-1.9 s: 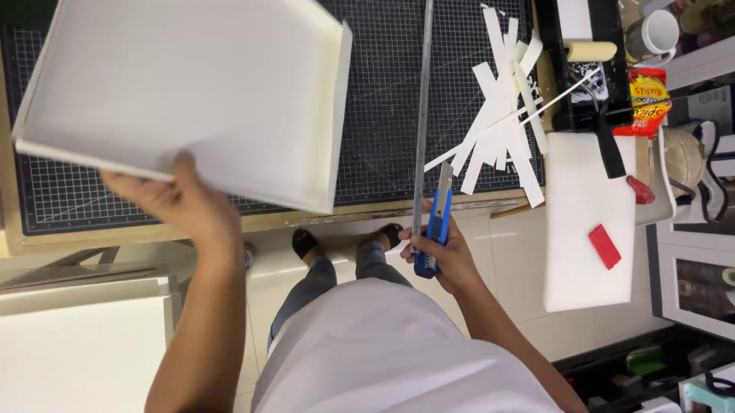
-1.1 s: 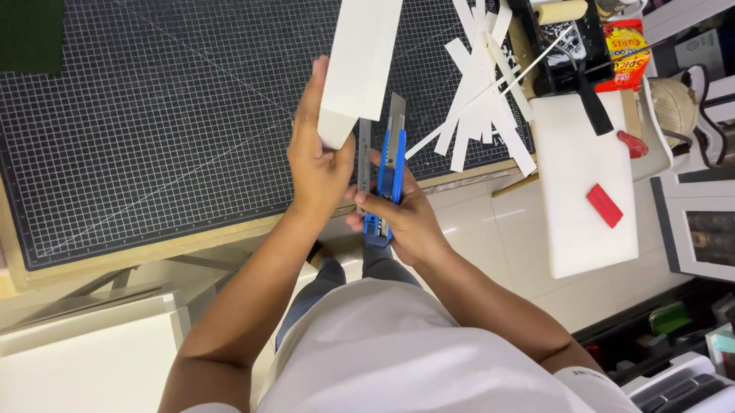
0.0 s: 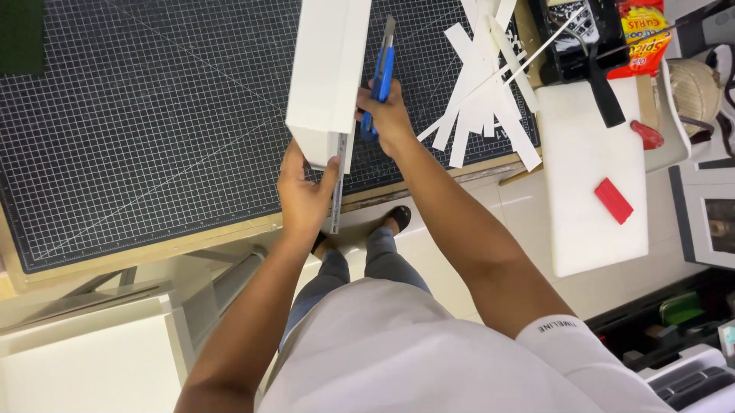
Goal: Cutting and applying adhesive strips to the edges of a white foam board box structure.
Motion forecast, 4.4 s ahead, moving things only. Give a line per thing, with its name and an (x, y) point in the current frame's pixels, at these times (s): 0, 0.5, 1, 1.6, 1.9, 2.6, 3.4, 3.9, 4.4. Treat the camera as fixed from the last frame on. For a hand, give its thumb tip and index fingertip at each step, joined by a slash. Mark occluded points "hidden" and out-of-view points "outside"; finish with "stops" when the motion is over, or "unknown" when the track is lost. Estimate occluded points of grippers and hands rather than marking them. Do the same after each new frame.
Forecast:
white foam board box: (327, 71) (313, 75) (293, 89) (273, 106) (258, 107) (223, 107) (226, 93) (227, 82) (228, 70)
long metal ruler: (343, 143) (351, 84) (369, 20) outside outside hidden hidden hidden hidden
blue utility knife: (380, 83) (384, 62) (430, 83) (394, 39) (382, 24) (376, 77) (370, 134) (362, 161) (372, 200)
left hand: (334, 158)/(300, 129) (386, 123)/(393, 110) (357, 65)/(354, 64) (353, 42)/(352, 8) (352, 37)/(349, 12) (345, 43)/(349, 17) (345, 77)/(349, 54) unknown
right hand: (357, 97)/(371, 84) (362, 90)/(374, 76) (407, 95)/(422, 87) (389, 63)/(405, 31) (361, 51)/(390, 18) (358, 83)/(378, 59) (347, 155)/(369, 125) (359, 193)/(368, 157) (368, 230)/(375, 189)

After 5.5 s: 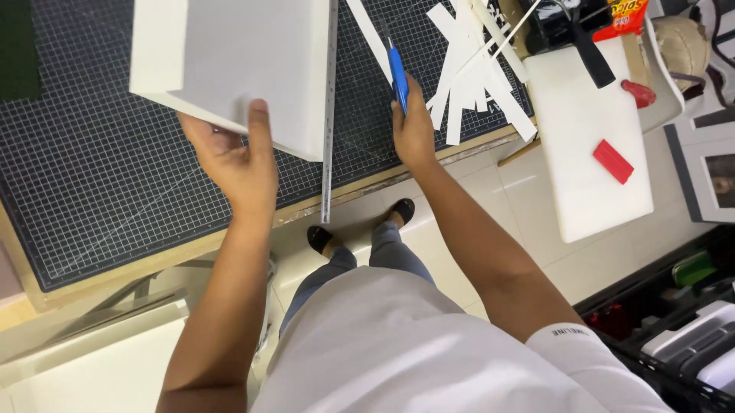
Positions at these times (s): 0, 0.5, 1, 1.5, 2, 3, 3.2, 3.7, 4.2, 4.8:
white foam board box: (235, 63) (166, 63) (161, 73) (157, 67) (161, 100) (163, 118) stops
long metal ruler: (331, 103) (331, 103) (331, 103) (330, 75) (351, 40) stops
blue utility knife: (397, 78) (430, 95) (356, 170) (347, 158) (443, 99) (375, 28) (369, 11) stops
single white trimmed strip: (370, 37) (435, 47) (438, 48) (438, 48) (438, 48) (438, 48) (438, 48) outside hidden hidden
bunch of white paper strips: (471, 69) (471, 69) (471, 69) (471, 69) (471, 69) (471, 69) (471, 69) outside outside outside
white bone folder: (502, 42) (502, 42) (502, 42) (502, 42) (502, 42) (521, 16) (501, 22) (406, 58) stops
left hand: (258, 104)/(185, 83) (113, 109)/(58, 105) (118, 134)/(74, 134) (127, 145)/(83, 149) (126, 178)/(58, 214) (417, 68)/(417, 44) (411, 41)/(410, 15) (469, 27)/outside (427, 57)/(486, 32) (441, 47)/(462, 41)
right hand: (395, 99)/(406, 73) (411, 118)/(431, 96) (327, 192)/(341, 186) (314, 182)/(331, 166) (431, 107)/(433, 104) (529, 46)/(537, 25) (517, 49)/(521, 31) (461, 52)/(487, 25) (438, 73)/(473, 35) (444, 77)/(463, 65)

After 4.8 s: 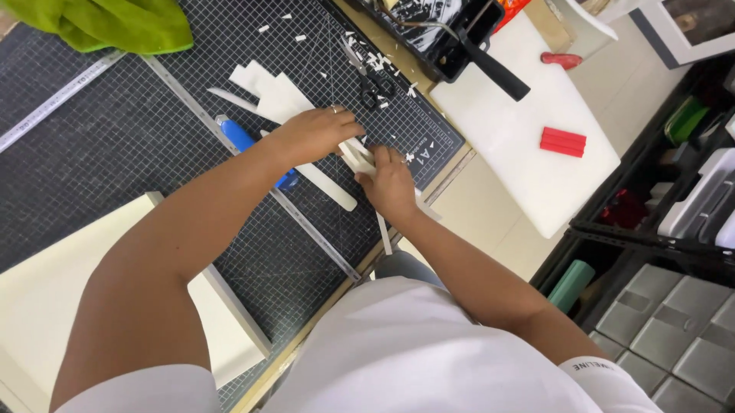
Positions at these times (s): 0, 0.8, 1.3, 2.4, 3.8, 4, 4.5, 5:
bunch of white paper strips: (327, 135) (326, 134) (332, 133) (414, 111) (566, 148) (635, 159) (672, 112) outside
left hand: (340, 151)/(357, 134) (334, 153)/(347, 142) (336, 141)/(358, 132) (437, 109)/(439, 74) (601, 158)/(603, 136) (663, 163)/(668, 160) outside/(732, 50) outside
right hand: (359, 176)/(372, 154) (360, 175)/(366, 160) (356, 173)/(370, 159) (402, 111)/(420, 66) (680, 142)/(643, 165) outside/(715, 160) (724, 95)/(700, 93) outside

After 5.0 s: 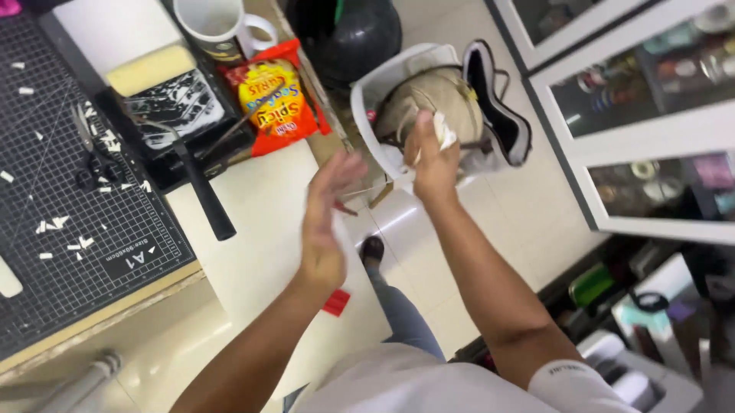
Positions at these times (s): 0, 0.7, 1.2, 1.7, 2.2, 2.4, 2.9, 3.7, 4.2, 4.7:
bunch of white paper strips: (440, 134) outside outside hidden hidden hidden hidden hidden hidden hidden
black-handled scissors: (93, 151) (93, 151) (93, 151) (93, 151) (93, 151) (93, 151) (103, 129) (95, 112) (52, 44) (50, 53)
right hand: (421, 113)/(415, 144) outside (292, 12)/outside outside (158, 111)/(178, 102) (43, 343)/(24, 337) (84, 173)/(83, 144) (50, 133)/(47, 101) (14, 53)/outside (68, 140)/(75, 93)

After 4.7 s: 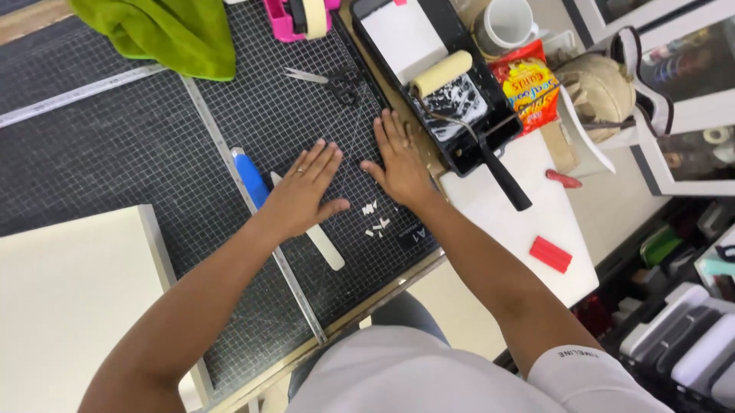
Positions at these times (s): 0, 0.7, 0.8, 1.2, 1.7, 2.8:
left hand: (351, 203)/(342, 151) (416, 164)/(419, 143) (420, 195)/(425, 167) (444, 195)/(440, 179) (444, 197)/(441, 184) (459, 255)/(468, 258)
right hand: (362, 162)/(376, 119) (418, 194)/(422, 170) (440, 207)/(439, 189) (464, 223)/(461, 213) (449, 186)/(446, 165) (457, 287)/(460, 255)

